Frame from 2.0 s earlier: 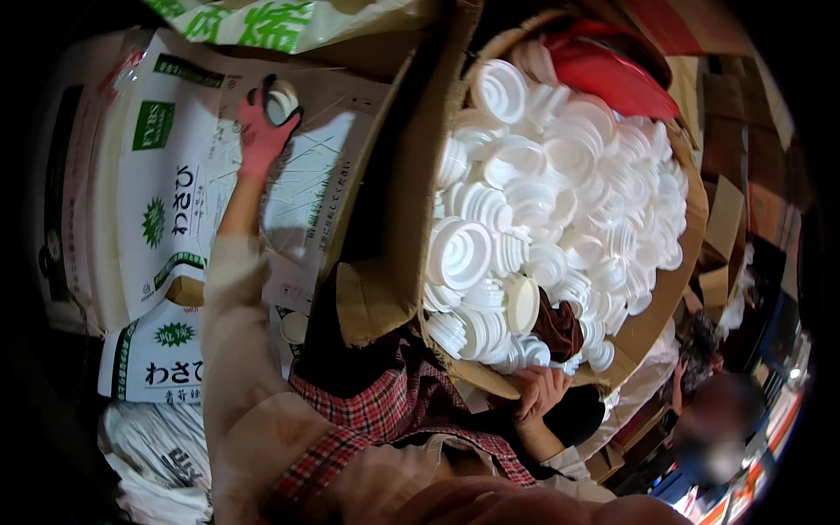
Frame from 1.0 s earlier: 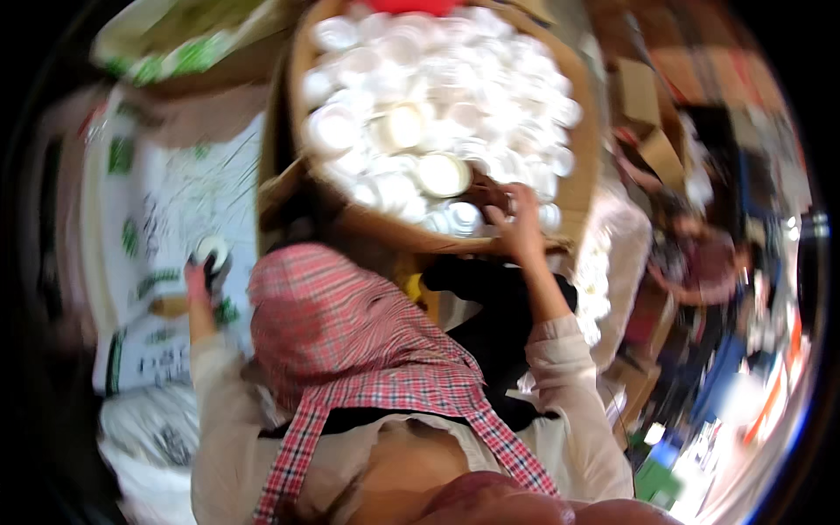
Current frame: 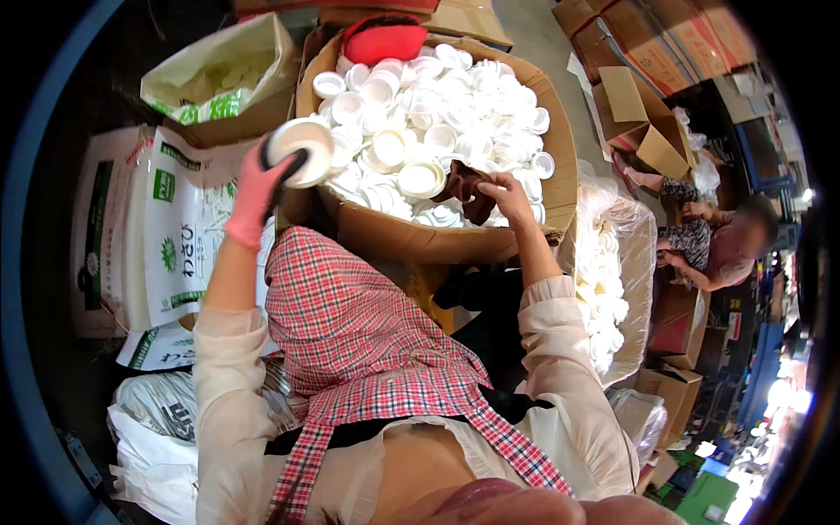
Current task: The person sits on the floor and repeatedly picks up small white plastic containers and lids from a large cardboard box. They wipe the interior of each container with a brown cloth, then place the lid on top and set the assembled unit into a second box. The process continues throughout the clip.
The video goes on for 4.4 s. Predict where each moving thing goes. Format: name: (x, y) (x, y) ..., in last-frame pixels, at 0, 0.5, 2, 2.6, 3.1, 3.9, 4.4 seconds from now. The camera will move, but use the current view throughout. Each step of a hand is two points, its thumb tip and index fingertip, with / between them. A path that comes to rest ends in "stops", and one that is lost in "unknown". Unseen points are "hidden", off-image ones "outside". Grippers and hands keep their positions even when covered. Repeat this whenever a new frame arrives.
brown cloth: (469, 190) (464, 154) (515, 187) (489, 152) (508, 174) (515, 180) (466, 178)
shallow cream plastic container: (387, 147) hidden hidden (456, 137) (471, 145) hidden hidden
shallow cream plastic container: (420, 180) (420, 180) (420, 180) (420, 180) (420, 180) (456, 180) (480, 153)
shallow cream plastic container: (301, 151) (479, 119) (568, 160) stops
left hand: (287, 154)/(278, 138) (431, 81)/(463, 88) (415, 176)/(429, 165) (468, 138)/(480, 125) (472, 137)/(476, 115) (448, 164)/(444, 150) (460, 125)/(483, 139)
right hand: (485, 187)/(485, 187) (470, 163)/(474, 139) (529, 193)/(525, 170) (487, 179)/(488, 155) (517, 158)/(519, 137) (523, 181)/(523, 158) (475, 182)/(474, 157)

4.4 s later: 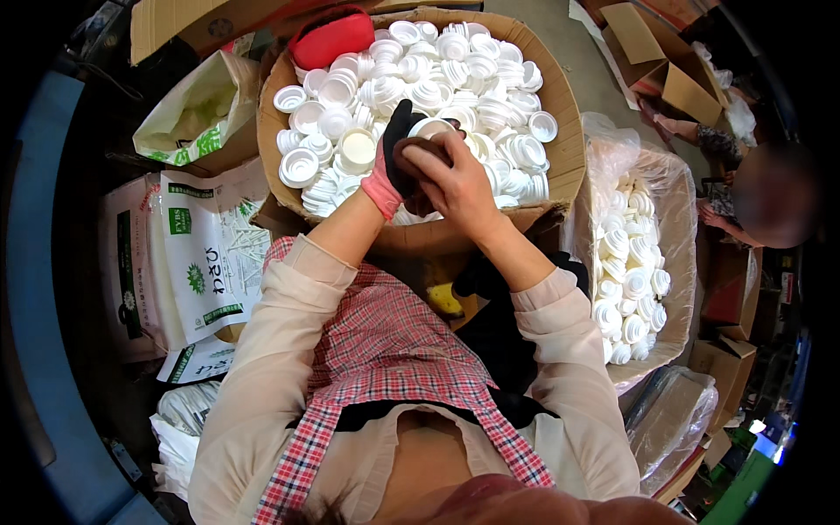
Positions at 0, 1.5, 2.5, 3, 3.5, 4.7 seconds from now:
brown cloth: (417, 171) (436, 176) (491, 165) (457, 150) (440, 177) (542, 194)
shallow cream plastic container: (357, 148) (422, 152) (416, 126) (444, 122) (430, 122) (399, 106)
left hand: (410, 113)/(446, 119) (426, 146)/(424, 123) (409, 149)/(392, 111) (448, 145)/(447, 124) (438, 140)/(444, 114) (394, 108)/(420, 85)
right hand: (430, 173)/(414, 148) (440, 149)/(431, 123) (491, 155)/(486, 134) (445, 148)/(453, 121) (441, 172)/(428, 153) (526, 115)/(525, 98)

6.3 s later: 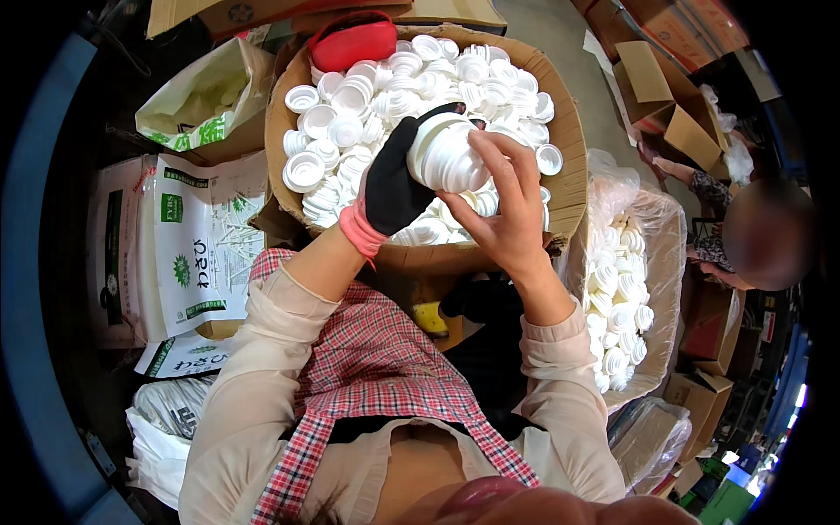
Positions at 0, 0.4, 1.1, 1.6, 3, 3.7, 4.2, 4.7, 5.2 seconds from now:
shallow cream plastic container: hidden hidden hidden hidden (434, 181) (204, 245) stops
shallow cream plastic container: hidden hidden hidden hidden (420, 144) (422, 151) (423, 155) (395, 121) (404, 149)
shallow cream plastic container: (440, 148) (439, 148) (467, 175) (474, 169) hidden hidden hidden hidden hidden
white ribbed plastic lid: (454, 157) (451, 157) (473, 176) (475, 172) hidden hidden hidden hidden hidden
white ribbed plastic lid: hidden hidden hidden hidden hidden (472, 148) (472, 157) (472, 168) (492, 150)
left hand: (450, 166)/(455, 116) (450, 173)/(453, 118) (483, 204)/(482, 135) (456, 168)/(466, 127) (421, 179)/(410, 160) (438, 189)/(419, 124) (392, 120)/(422, 140) (389, 126)/(411, 91) (348, 106)/(432, 111)
right hand: (454, 192)/(476, 137) (452, 191)/(466, 141) (513, 136)/(481, 150) (480, 194)/(495, 153) (456, 152)/(455, 145) (490, 149)/(495, 152) (484, 204)/(462, 177) (477, 197)/(474, 143) (508, 178)/(510, 124)

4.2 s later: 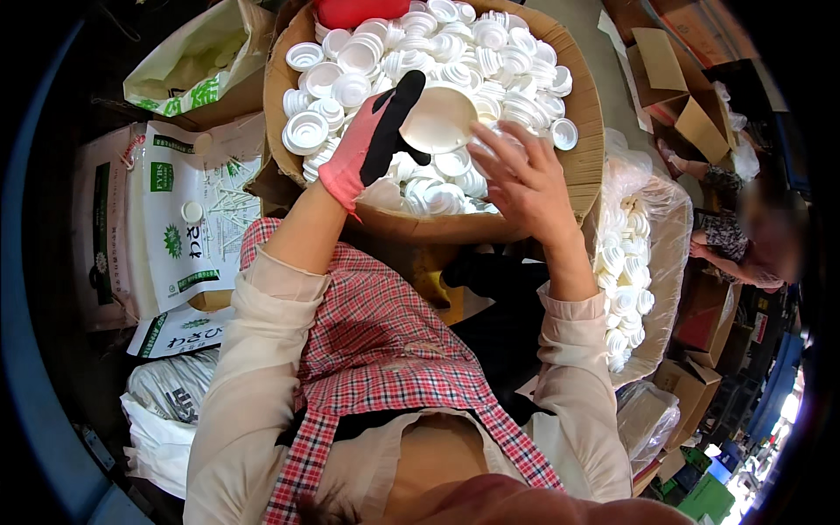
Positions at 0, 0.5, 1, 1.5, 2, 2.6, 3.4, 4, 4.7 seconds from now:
shallow cream plastic container: (437, 119) (408, 79) (417, 111) (430, 124) (435, 125) (446, 130) (463, 147) (480, 170) hidden
white ribbed plastic lid: (493, 126) (495, 139) (519, 121) (486, 143) (480, 139) (455, 140) (460, 142) (481, 171) hidden
left hand: (405, 78)/(437, 103) (402, 85)/(429, 47) (354, 60)/(452, 71) (438, 123)/(445, 87) (453, 140)/(454, 88) (413, 89)/(473, 102) (471, 168)/(477, 112) (469, 172)/(477, 125) (420, 120)/(433, 111)
right hand: (501, 179)/(481, 147) (499, 172)/(499, 111) (535, 154)/(539, 95) (478, 170)/(490, 112) (483, 173)/(507, 108) (469, 178)/(467, 120) (476, 160)/(495, 96) (493, 202)/(504, 155) (618, 310)/(629, 322)

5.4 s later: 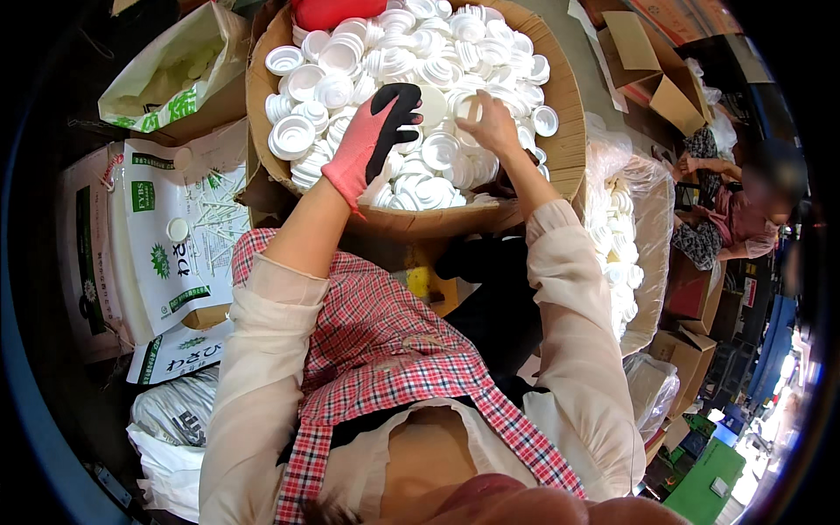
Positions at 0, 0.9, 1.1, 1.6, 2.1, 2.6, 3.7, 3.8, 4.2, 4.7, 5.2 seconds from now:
shallow cream plastic container: (428, 105) (417, 108) (433, 114) (451, 120) (454, 105) (465, 130) hidden hidden hidden hidden hidden
shallow cream plastic container: hidden hidden hidden hidden hidden hidden hidden hidden (379, 123) (365, 95) (416, 99)
white ribbed plastic lid: (469, 110) (493, 113) (500, 120) (462, 127) (458, 108) (465, 132) hidden hidden hidden hidden hidden
white ribbed plastic lid: hidden hidden hidden hidden hidden hidden hidden hidden hidden (441, 158) (490, 113)
left hand: (401, 94)/(415, 93) (451, 141)/(444, 83) (458, 136)/(447, 84) (461, 148)/(467, 89) (464, 129)/(466, 94) (450, 152)/(447, 124) (338, 62)/(360, 52) (341, 68)/(359, 54) (375, 122)/(356, 90) (399, 125)/(380, 69) (440, 133)/(433, 78)
right hand: (453, 124)/(476, 90) (489, 142)/(505, 102) (485, 151)/(512, 98) (463, 158)/(479, 104) (467, 143)/(485, 91) (505, 108)/(476, 103) (431, 159)/(432, 135) (392, 157)/(382, 130) (401, 131)/(396, 110) (440, 174)/(432, 149) (515, 132)/(498, 89)

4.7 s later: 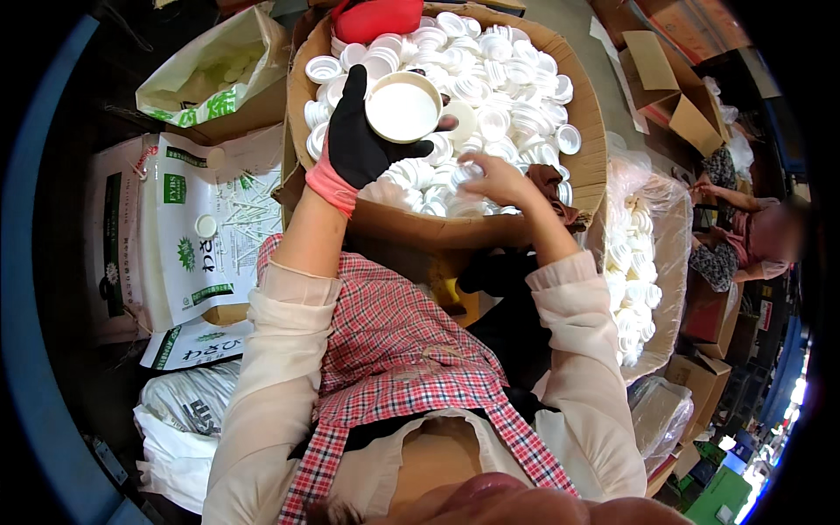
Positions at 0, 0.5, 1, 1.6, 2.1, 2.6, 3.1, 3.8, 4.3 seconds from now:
shallow cream plastic container: (403, 108) (450, 114) (462, 119) (466, 134) (473, 134) (500, 149) (633, 234) hidden hidden
white ribbed plastic lid: (470, 175) (518, 130) (508, 139) (477, 138) (481, 138) (501, 151) (633, 234) hidden hidden
left hand: (434, 137)/(417, 84) (471, 147)/(466, 95) (483, 157)/(470, 99) (484, 169)/(472, 110) (485, 146)/(480, 115) (499, 170)/(493, 127) (456, 133)/(467, 111) (382, 78)/(400, 61) (447, 126)/(434, 104)
right hand: (468, 190)/(462, 165) (541, 148)/(525, 108) (502, 166)/(522, 112) (476, 171)/(491, 117) (477, 172)/(493, 118) (548, 113)/(505, 117) (619, 229)/(641, 224) (504, 145)/(507, 129) (490, 125)/(481, 113)

